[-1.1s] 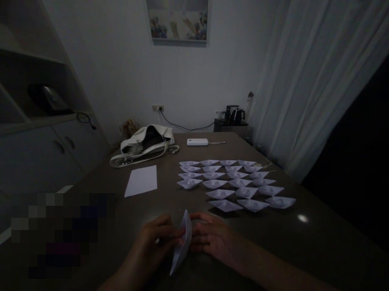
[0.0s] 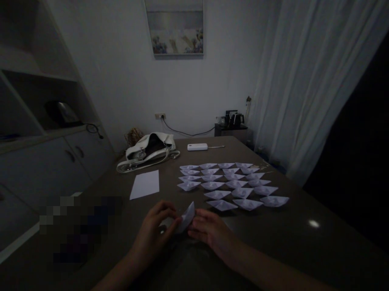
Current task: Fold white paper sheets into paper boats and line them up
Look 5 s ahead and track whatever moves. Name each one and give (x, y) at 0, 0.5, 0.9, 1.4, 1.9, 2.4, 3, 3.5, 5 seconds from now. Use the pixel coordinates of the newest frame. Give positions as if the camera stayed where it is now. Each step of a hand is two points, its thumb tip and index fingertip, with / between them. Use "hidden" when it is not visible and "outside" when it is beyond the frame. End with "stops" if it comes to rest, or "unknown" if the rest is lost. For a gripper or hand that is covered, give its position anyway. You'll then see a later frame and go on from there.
white paper boat: (185, 219) (189, 196) (193, 194) (194, 194) (190, 195) stops
white paper sheet: (146, 184) (146, 184) (146, 184) (146, 184) (146, 184) (143, 186) (154, 170) (192, 221) (193, 241)
white paper sheet: hidden hidden hidden hidden hidden (149, 189) (140, 187) stops
left hand: (179, 220)/(179, 221) (181, 203)/(186, 203) (185, 197)/(189, 199) (189, 198)/(191, 198) (133, 200)/(139, 188) (138, 192)/(143, 188) (148, 181)/(150, 179) (183, 207)/(181, 201) (190, 224)/(189, 234)
right hand: (191, 222)/(188, 215) (193, 230)/(191, 216) (195, 237)/(189, 229) (194, 238)/(188, 233) (191, 238)/(188, 235) (191, 238)/(188, 235) (193, 230)/(192, 209) (199, 213)/(196, 216) (198, 222)/(198, 225)

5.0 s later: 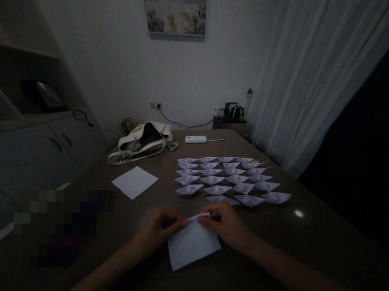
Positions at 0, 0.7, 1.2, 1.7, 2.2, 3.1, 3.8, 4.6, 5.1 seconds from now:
white paper sheet: (193, 241) (193, 256) (185, 241) (201, 232) (205, 217) (183, 240) (185, 236) (182, 230) (184, 229)
left hand: (189, 221)/(187, 231) (194, 231)/(189, 242) (186, 219)/(182, 228) (186, 216)/(182, 229) (172, 198)/(176, 203) (192, 227)/(193, 233) (190, 219)/(194, 229) (185, 213)/(190, 223) (186, 212)/(190, 223)
right hand: (198, 219)/(198, 222) (191, 227)/(192, 232) (204, 201)/(208, 210) (204, 206)/(208, 212) (212, 193)/(218, 200) (190, 224)/(192, 225) (191, 214)/(196, 222) (189, 214)/(194, 228) (188, 216)/(191, 236)

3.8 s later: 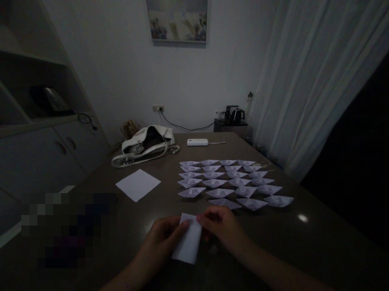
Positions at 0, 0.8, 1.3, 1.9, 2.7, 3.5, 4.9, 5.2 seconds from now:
white paper sheet: (188, 238) (185, 233) (187, 231) (185, 224) (187, 237) (188, 241) (191, 244) (191, 244)
left hand: (193, 222)/(197, 232) (188, 216)/(193, 226) (190, 215)/(193, 226) (179, 205)/(188, 206) (191, 219)/(197, 215) (182, 229)/(178, 227) (187, 248)/(189, 240) (186, 247)/(189, 240)
right hand: (194, 216)/(199, 224) (192, 217)/(197, 230) (191, 218)/(194, 239) (190, 226)/(198, 251) (192, 229)/(193, 222) (201, 235)/(190, 227) (200, 236)/(189, 230) (201, 236)/(192, 227)

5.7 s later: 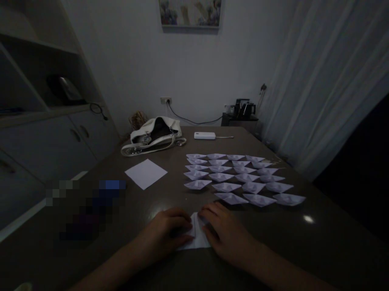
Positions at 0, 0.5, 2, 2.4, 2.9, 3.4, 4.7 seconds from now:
white paper sheet: (197, 233) (197, 234) (199, 242) (197, 245) (198, 245) (196, 245) (195, 247)
left hand: (192, 238)/(195, 232) (191, 238)/(194, 233) (184, 257)/(201, 241) (186, 243)/(200, 238) (189, 245)/(200, 234) (189, 244)/(197, 236) (188, 242)/(201, 236)
right hand: (206, 226)/(197, 218) (206, 229)/(191, 216) (204, 224)/(210, 219) (207, 229)/(201, 231) (204, 225)/(204, 230) (202, 240)/(204, 243) (204, 249)/(205, 253)

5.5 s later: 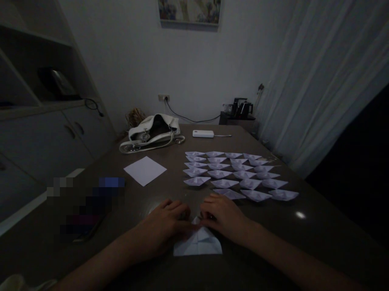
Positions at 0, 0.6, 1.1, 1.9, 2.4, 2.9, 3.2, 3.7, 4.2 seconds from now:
white paper sheet: (198, 239) (201, 241) (198, 240) (198, 237) (199, 235) (199, 232) (199, 231) (195, 231) (195, 221)
left hand: (186, 232)/(201, 231) (191, 254)/(203, 233) (189, 245)/(196, 243) (189, 232)/(192, 234) (189, 232)/(191, 232) (178, 228)/(182, 227) (187, 235)/(186, 224) (182, 230)/(188, 235) (187, 223)/(186, 228)
right hand: (201, 224)/(205, 219) (211, 258)/(204, 237) unknown

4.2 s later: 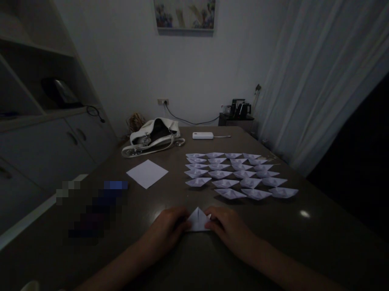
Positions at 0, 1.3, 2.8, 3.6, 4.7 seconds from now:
white paper sheet: (198, 221) (210, 214) (220, 210) (208, 215) (212, 218)
left hand: (190, 222)/(189, 228) (207, 210)/(206, 224) (214, 218)/(212, 240) (213, 220)/(209, 203) (207, 220)/(210, 208)
right hand: (208, 224)/(205, 222) (212, 197)/(212, 208) (222, 190)/(215, 204) (206, 213)/(213, 210) (212, 217)/(203, 212)

